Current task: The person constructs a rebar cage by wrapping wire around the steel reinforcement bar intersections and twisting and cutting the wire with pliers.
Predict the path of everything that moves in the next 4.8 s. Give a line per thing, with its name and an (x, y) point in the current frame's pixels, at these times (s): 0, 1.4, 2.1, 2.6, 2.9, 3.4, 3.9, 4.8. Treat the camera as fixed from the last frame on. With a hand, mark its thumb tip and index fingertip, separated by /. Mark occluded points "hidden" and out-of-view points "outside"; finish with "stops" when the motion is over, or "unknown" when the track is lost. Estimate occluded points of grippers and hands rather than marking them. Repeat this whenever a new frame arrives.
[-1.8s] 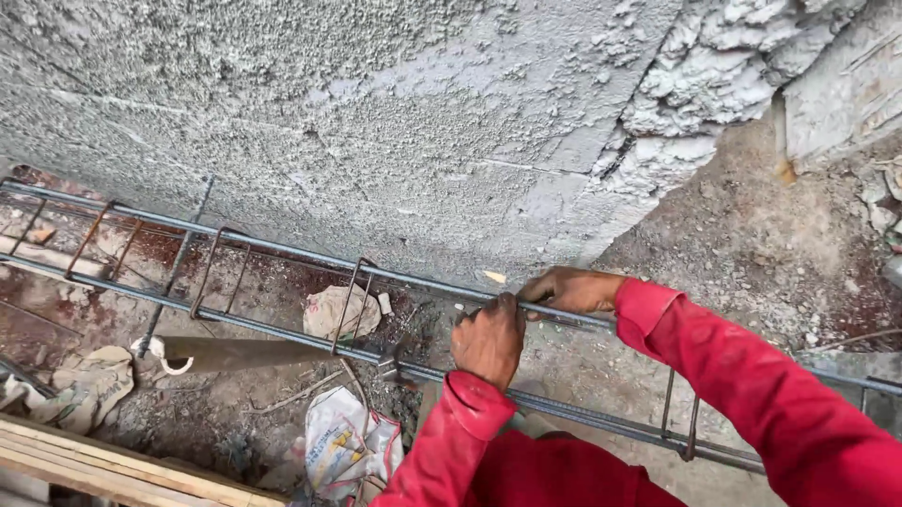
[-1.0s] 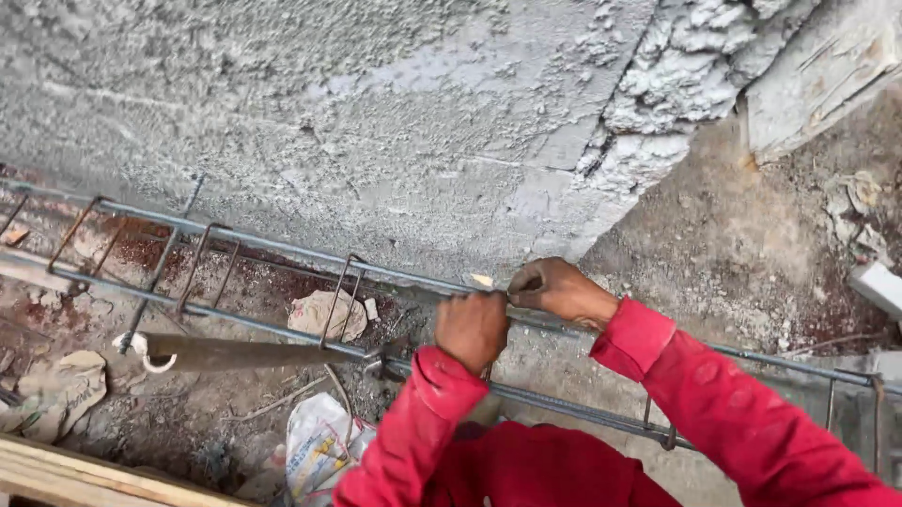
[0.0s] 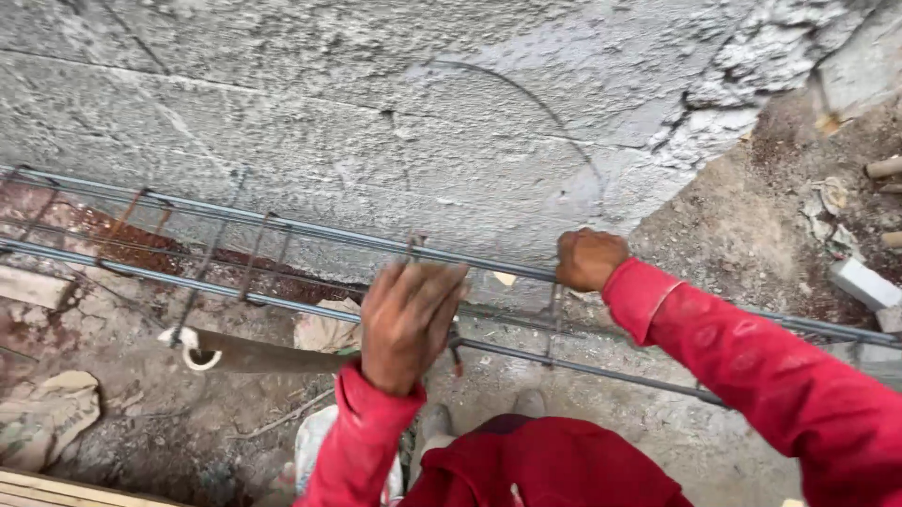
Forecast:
orange-handled pliers: (454, 349) (666, 404) (694, 328) (663, 248) (655, 243) (656, 254) (708, 284) (654, 313)
thin tie wire: (543, 110) (563, 138) (567, 120) (562, 125) (575, 156) (548, 132) (680, 100) (735, 257)
left hand: (459, 289)/(456, 270) (595, 308)/(564, 282) (586, 277)/(583, 268) (626, 254)/(621, 225) (616, 239)/(618, 223) (620, 234)/(633, 202) (668, 278)/(669, 243) (642, 288)/(650, 280)
right hand: (562, 259)/(577, 264) (664, 444)/(636, 435) (759, 378)/(733, 326) (717, 255)/(645, 229) (703, 240)/(631, 227) (690, 241)/(659, 207) (661, 249)/(669, 220) (690, 262)/(669, 283)

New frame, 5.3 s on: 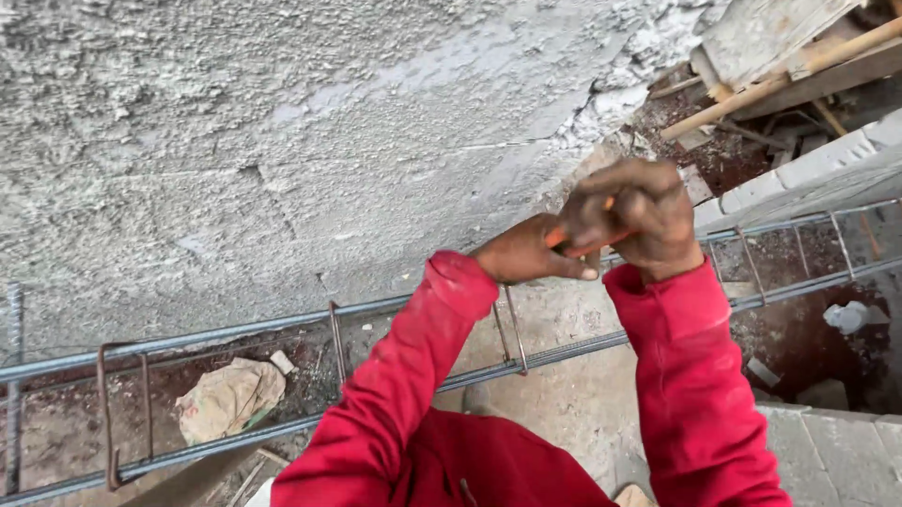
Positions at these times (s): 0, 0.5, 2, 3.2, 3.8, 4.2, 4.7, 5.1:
orange-handled pliers: (578, 237) (581, 220) (500, 431) (482, 337) (467, 358) (451, 375) stops
thin tie wire: hidden hidden outside hidden hidden hidden (314, 342) (308, 323)
left hand: (589, 274)/(590, 256) (594, 247)/(593, 228) (482, 435)/(475, 406) outside (298, 368)/(298, 361) (333, 376)/(337, 366) (312, 354)/(315, 352) (322, 334)/(332, 334)
right hand: (626, 180)/(593, 185) (614, 163)/(592, 163) (507, 479)/(476, 473) (485, 341)/(480, 308) (463, 390)/(469, 376) (374, 386)/(353, 350) (347, 300)/(335, 286) (337, 308)/(328, 309)

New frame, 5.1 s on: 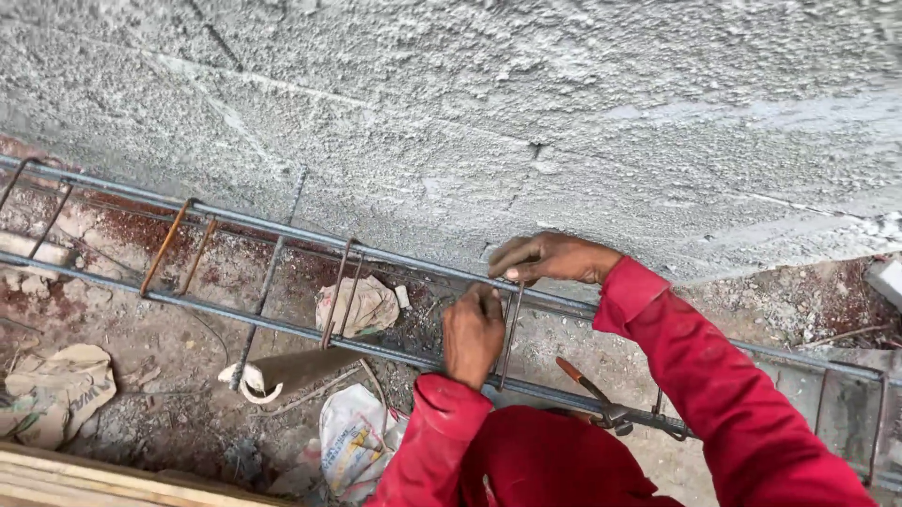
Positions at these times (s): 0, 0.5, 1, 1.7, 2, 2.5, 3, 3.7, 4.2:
thin tie wire: (493, 279) (513, 270) (513, 272) hidden hidden hidden hidden hidden (463, 167)
left hand: (489, 293)/(495, 298) (500, 306)/(497, 295) (510, 298)/(503, 300) (506, 297)/(494, 293) (513, 304)/(512, 287) (519, 307)/(506, 299) (525, 301)/(516, 300) (523, 263)/(524, 256) (541, 238)/(539, 236)
right hand: (511, 278)/(497, 275) (516, 258)/(519, 254) (526, 253)/(529, 254) (527, 339)/(521, 321) (537, 293)/(528, 288) (525, 321)/(522, 310) (530, 272)/(532, 261) (538, 266)/(534, 260) (551, 282)/(530, 275)

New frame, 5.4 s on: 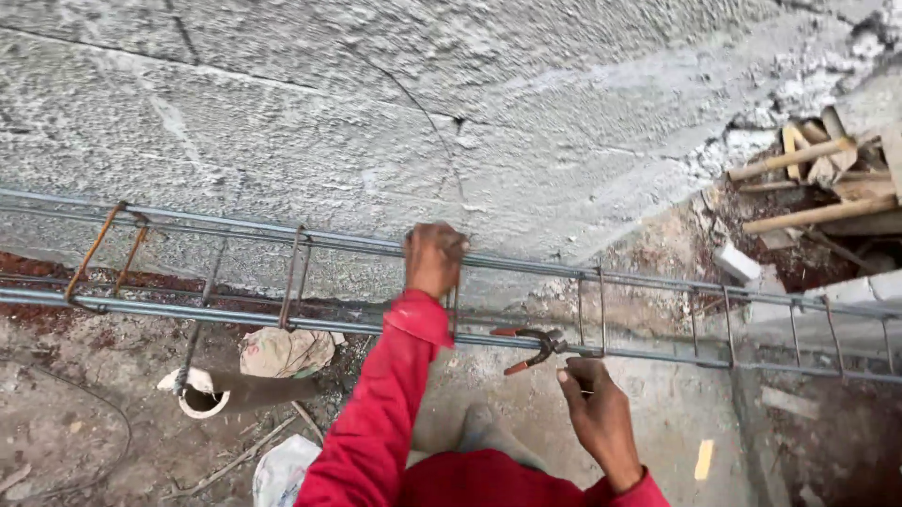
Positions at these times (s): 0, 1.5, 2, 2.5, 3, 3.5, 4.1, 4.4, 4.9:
orange-handled pliers: (533, 346) (556, 367) (547, 222) (527, 218) (549, 204) (546, 213) (532, 180) (556, 213) (575, 224)
thin tie wire: (423, 113) (434, 122) (441, 176) (384, 150) (465, 122) (546, 94) (539, 101) (596, 60) (596, 74)
left hand: (461, 247)/(462, 246) (480, 247)/(477, 245) (484, 237)/(478, 237) (494, 246)/(494, 244) (544, 241)/(530, 203) (546, 255)/(543, 246) (545, 208)/(540, 192) (577, 245)/(571, 229) (601, 251)/(601, 238)
right hand: (560, 378)/(570, 365) (567, 401)/(555, 387) (588, 232)/(530, 213) (559, 210)/(496, 220) (554, 213)/(566, 205) (566, 204)/(584, 164) (504, 158)/(525, 146) (581, 138)/(569, 157) (617, 156)/(599, 165)

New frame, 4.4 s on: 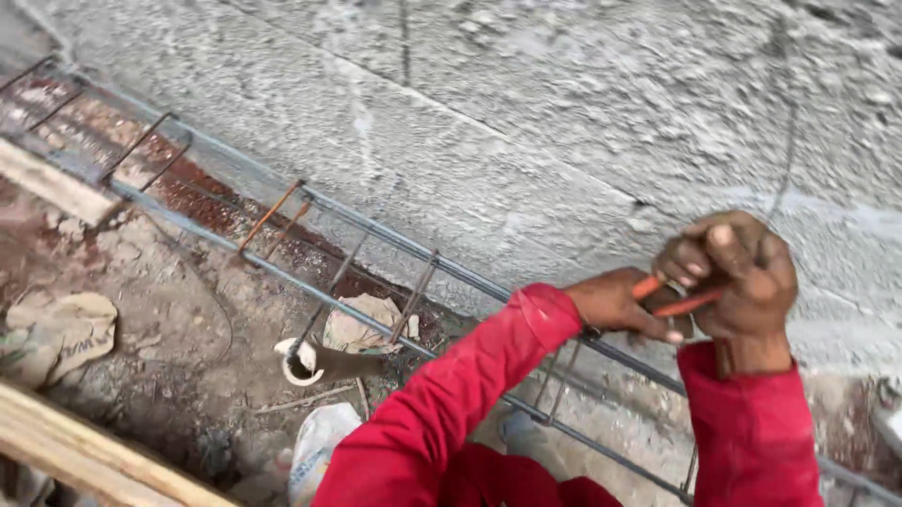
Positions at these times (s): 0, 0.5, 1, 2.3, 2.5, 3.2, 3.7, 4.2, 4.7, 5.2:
orange-handled pliers: (665, 299) (686, 316) (664, 259) (658, 413) (531, 424) (525, 457) outside (619, 410) (611, 423) (611, 423)
thin tie wire: (789, 141) (782, 156) (776, 168) hidden hidden hidden hidden hidden hidden (409, 232)
left hand: (678, 340)/(677, 316) (705, 355)/(711, 338) (691, 294)/(691, 285) (595, 413)/(589, 361) (513, 433)/(522, 396) (516, 495)/(513, 485) outside (290, 327)/(297, 311) (374, 238)/(382, 237) (396, 239)/(403, 238)
right hand: (731, 231)/(706, 246) (771, 262)/(742, 262) (738, 335)/(799, 298) (647, 479)/(633, 446) (558, 491)/(521, 464) (525, 485)/(525, 445) outside/(800, 481) (612, 423)/(654, 399) (462, 238)/(468, 221) (436, 225)/(444, 231)

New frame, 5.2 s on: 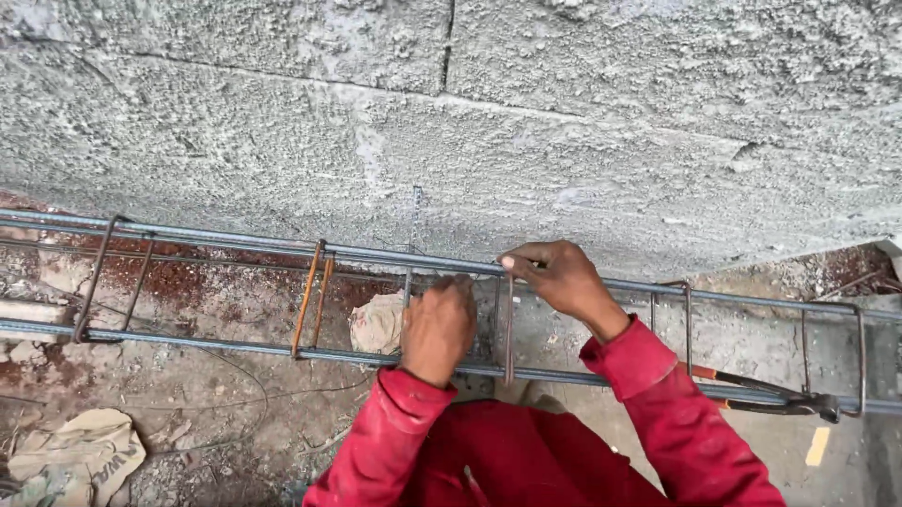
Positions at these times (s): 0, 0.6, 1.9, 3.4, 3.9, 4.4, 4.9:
thin tie wire: (472, 279) (490, 270) (498, 265) (491, 271) (514, 288) stops
left hand: (465, 295)/(468, 289) (481, 293)/(476, 287) (501, 287)/(492, 290) (505, 284)/(497, 302) (508, 283)/(497, 296) (510, 294)/(492, 290) (508, 294)/(493, 297)
right hand: (503, 263)/(505, 261) (501, 264)/(502, 254) (506, 248)/(512, 243) (488, 259)/(497, 253) (536, 297)/(528, 297) (541, 308)/(527, 293) (528, 298)/(522, 293)

